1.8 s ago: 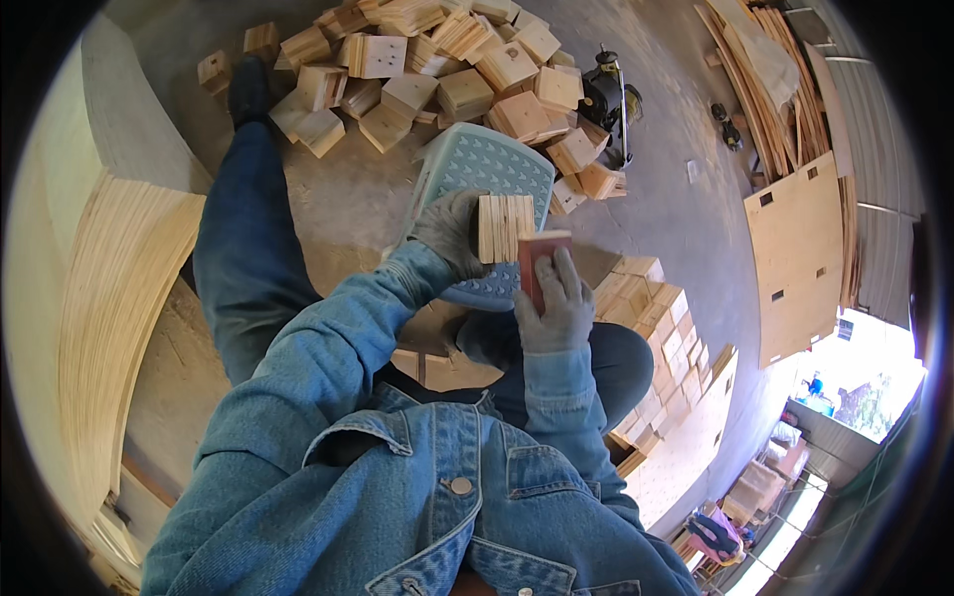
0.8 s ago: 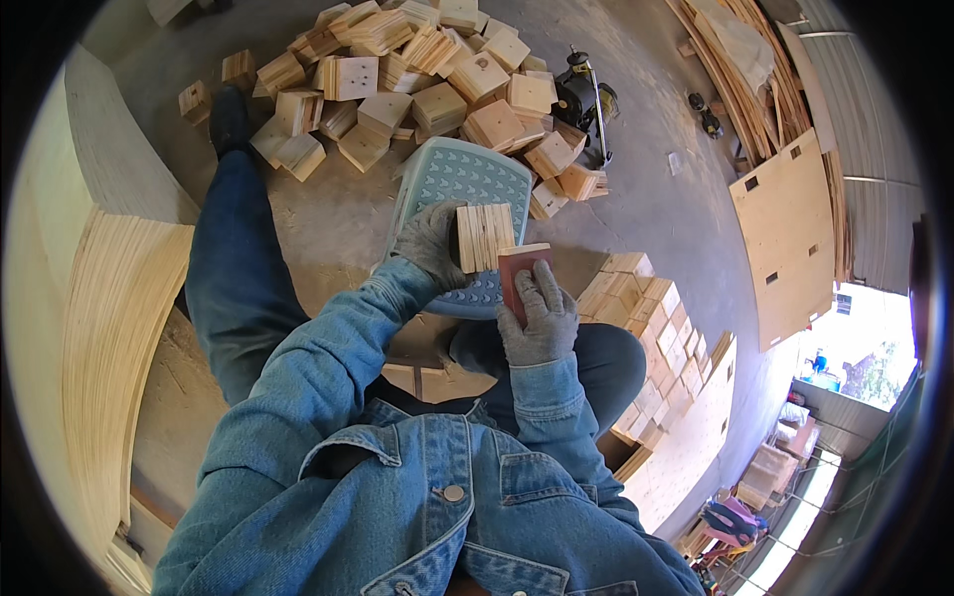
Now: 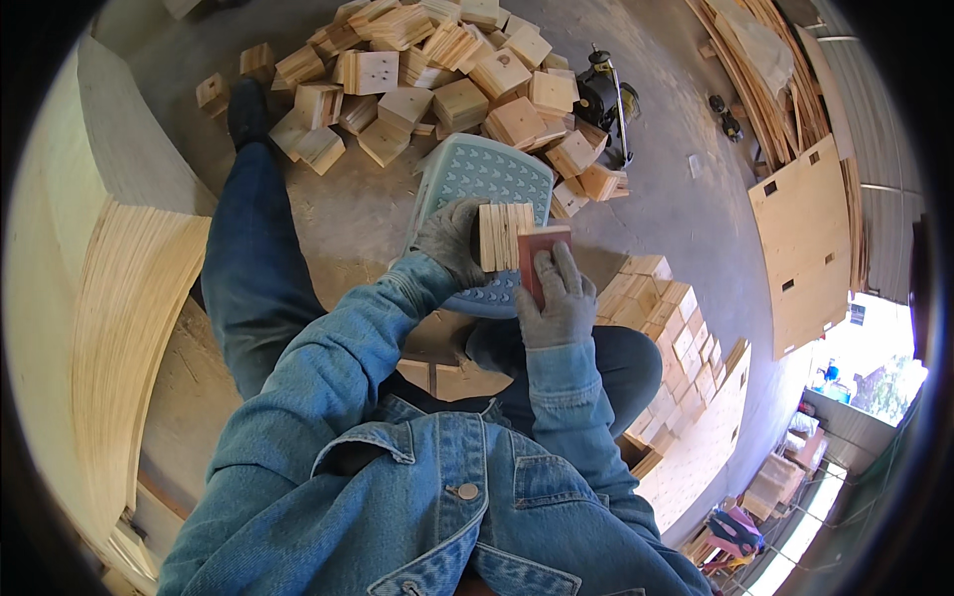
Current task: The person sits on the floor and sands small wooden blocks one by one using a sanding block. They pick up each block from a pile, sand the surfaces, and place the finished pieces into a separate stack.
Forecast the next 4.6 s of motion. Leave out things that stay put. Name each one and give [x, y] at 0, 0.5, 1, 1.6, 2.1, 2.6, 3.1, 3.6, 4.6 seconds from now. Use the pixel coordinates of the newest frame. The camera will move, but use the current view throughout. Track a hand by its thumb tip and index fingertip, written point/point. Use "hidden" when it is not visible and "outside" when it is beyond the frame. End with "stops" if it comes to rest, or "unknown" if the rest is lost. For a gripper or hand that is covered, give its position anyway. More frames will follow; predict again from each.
red sanding block: [544, 261] [534, 197] [537, 275] [530, 210] [525, 239] [524, 231] [524, 247] [559, 242] [540, 268]
left hand: [498, 265]/[490, 205] [496, 259]/[488, 203] [499, 261]/[491, 205] [497, 264]/[490, 202] [500, 265]/[491, 204] [500, 259]/[492, 204] [501, 265]/[492, 205] [500, 264]/[493, 207] [484, 264]/[463, 202]
right hand: [522, 290]/[541, 255] [519, 232]/[531, 197] [518, 307]/[534, 270] [511, 245]/[524, 208] [510, 268]/[520, 231] [505, 263]/[519, 226] [508, 279]/[522, 240] [536, 265]/[560, 233] [526, 283]/[548, 254]

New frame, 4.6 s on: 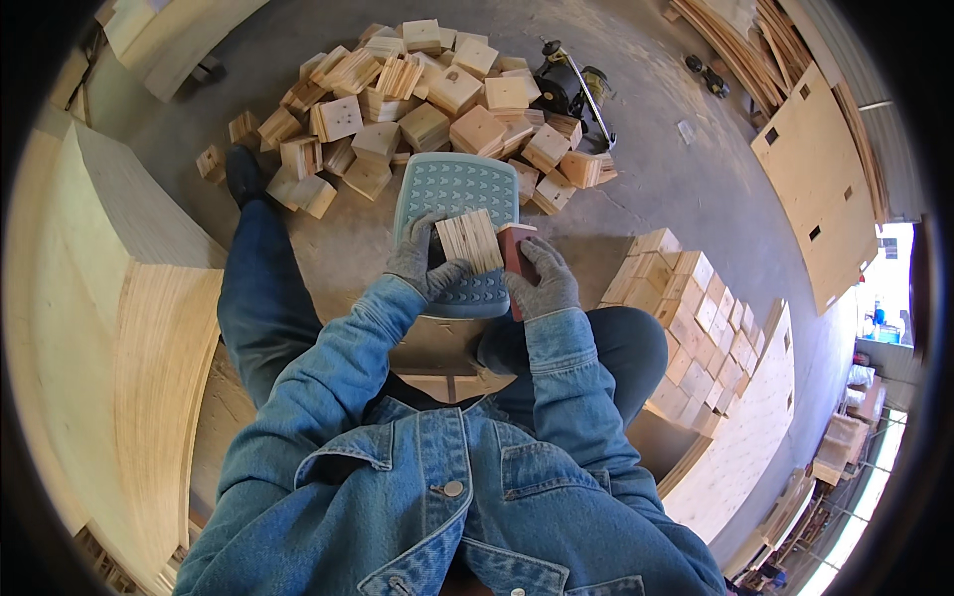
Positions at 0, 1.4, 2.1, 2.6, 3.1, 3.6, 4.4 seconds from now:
red sanding block: [519, 261] [529, 250] [516, 256] [481, 225] [543, 257] [526, 250] [515, 249]
layered wooden block: [470, 243] [461, 231] [469, 231] [462, 234] [466, 230] [465, 224] [455, 230]
left hand: [464, 269]/[434, 215] [461, 266]/[430, 202] [470, 265]/[440, 202] [474, 262]/[451, 210] [466, 272]/[432, 205] [465, 250]/[455, 229] [443, 225]/[436, 216]
right hand: [507, 279]/[524, 246] [510, 277]/[531, 241] [498, 287]/[511, 250] [471, 261]/[481, 222] [526, 282]/[548, 249] [511, 279]/[530, 243] [502, 281]/[520, 243]

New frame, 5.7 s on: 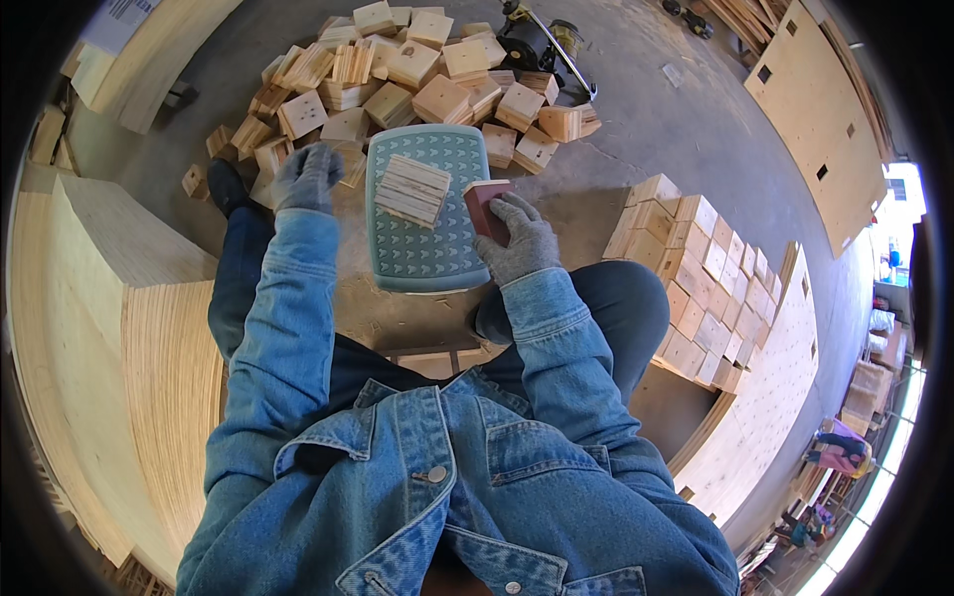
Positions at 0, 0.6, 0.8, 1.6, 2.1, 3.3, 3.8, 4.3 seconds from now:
red sanding block: [487, 212] [487, 212] [485, 212] [487, 214] [499, 206] [451, 230] [426, 162] [421, 202]
left hand: [318, 147]/[321, 149] [322, 221]/[297, 206] [346, 233]/[309, 208] [439, 215]/[393, 174] [426, 240]/[389, 176] [449, 225]/[415, 178] [441, 217]/[414, 178] [446, 224]/[422, 179]
right hand: [478, 246]/[492, 206] [476, 244]/[490, 208] [476, 244]/[489, 207] [477, 248]/[497, 207] [482, 240]/[500, 199] [447, 267]/[442, 227] [419, 200]/[418, 163] [420, 241]/[415, 202]

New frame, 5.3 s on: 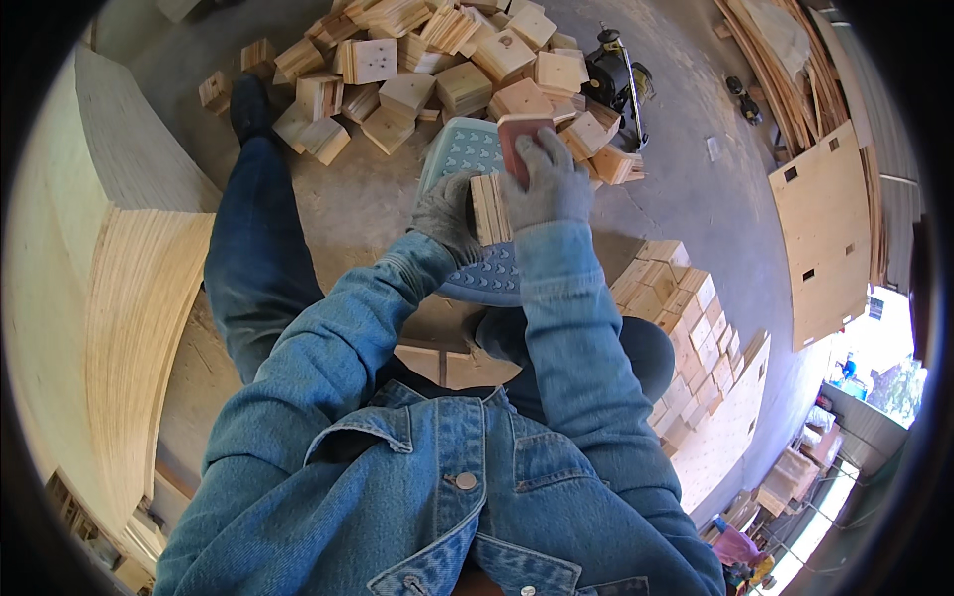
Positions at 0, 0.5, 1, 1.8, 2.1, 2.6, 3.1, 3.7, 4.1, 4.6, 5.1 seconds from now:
red sanding block: [526, 149] [536, 264] [544, 149] [503, 218] [485, 222] [490, 243] [500, 245] stops
layered wooden block: [498, 207] [503, 206] [504, 207] [366, 172] [369, 181] [428, 232] [474, 276] [706, 306] [611, 344] [548, 351] [566, 336]
left hand: [497, 233]/[483, 179] [497, 237]/[484, 178] [494, 238]/[484, 179] [378, 188]/[353, 161] [370, 193]/[347, 167] [379, 232]/[419, 188] [435, 233]/[480, 211] [424, 135]/[481, 158] [322, 151]/[357, 169] [309, 168]/[332, 174] [313, 167]/[337, 178]
right hand: [506, 183]/[522, 148] [512, 296]/[530, 259] [527, 177]/[548, 142] [490, 247]/[512, 212] [482, 256]/[504, 219] [518, 264]/[501, 229] [506, 294]/[480, 238] [720, 343]/[720, 279] [619, 353]/[617, 342] [556, 353]/[548, 354] [569, 342]/[560, 342]

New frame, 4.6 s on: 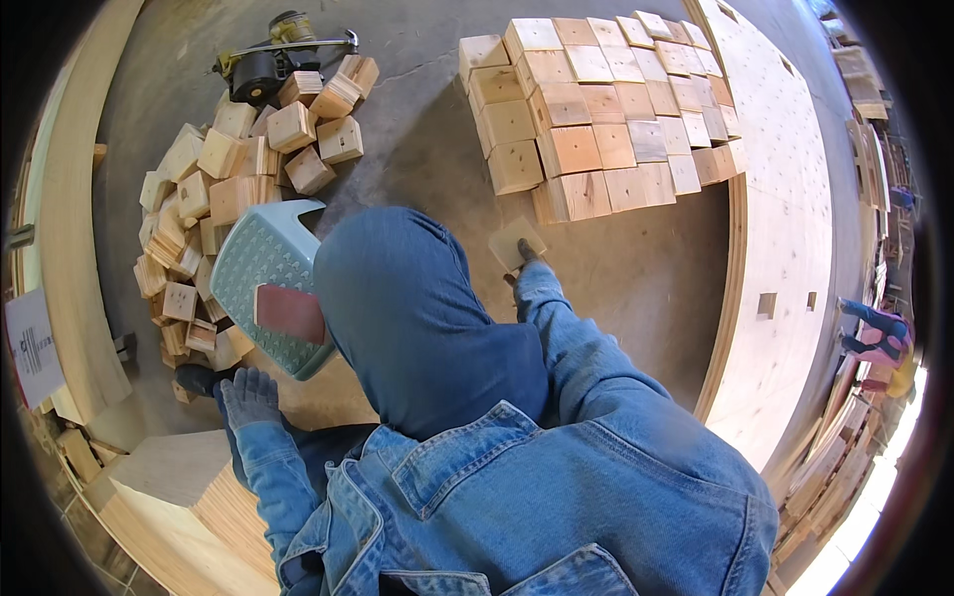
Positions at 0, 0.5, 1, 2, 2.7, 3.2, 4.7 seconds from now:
layered wooden block: [517, 244] [519, 213] [522, 211] hidden hidden hidden hidden
layered wooden block with holes: [179, 301] [179, 301] [179, 301] [179, 301] [179, 301] [182, 303] [263, 316]
left hand: [226, 386]/[240, 367] [224, 384]/[242, 368] [226, 378]/[245, 363] [260, 374]/[259, 370] [234, 356]/[217, 363] [214, 325]/[169, 313] [266, 340]/[270, 328]
right hand: [520, 241]/[524, 244] [524, 215]/[524, 221] [511, 222]/[509, 223] [504, 159]/[505, 145] [294, 325]/[257, 256] [306, 345]/[275, 277] [318, 325]/[287, 268]

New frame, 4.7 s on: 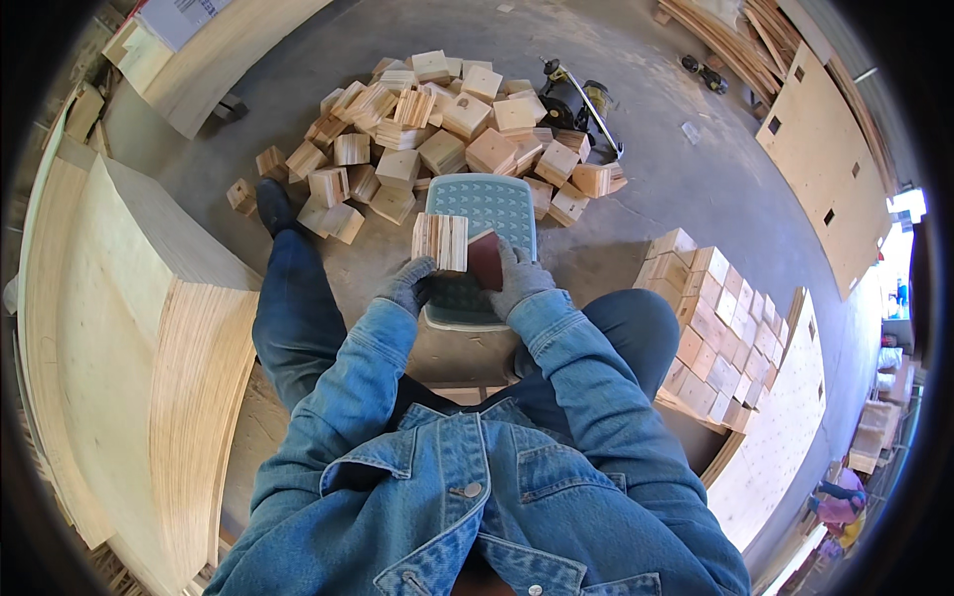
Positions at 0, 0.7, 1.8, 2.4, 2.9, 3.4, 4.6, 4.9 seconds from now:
red sanding block: [486, 261] [534, 247] [499, 266] [511, 294] [493, 209] [503, 251] [507, 223] [524, 288]
layered wooden block with holes: [440, 243] [476, 249] [485, 260] [492, 256] [492, 258] [488, 262] [492, 258] [494, 255]
left hand: [425, 259]/[424, 254] [471, 272]/[463, 273] [484, 286]/[466, 238] [488, 284]/[467, 237] [489, 274]/[469, 238] [489, 281]/[470, 240] stops
right hand: [488, 296]/[506, 241] [517, 264]/[554, 229] [488, 294]/[495, 250] [499, 324]/[507, 281] [482, 240]/[490, 198] [494, 277]/[502, 234] [496, 252]/[505, 207] [512, 316]/[520, 273]

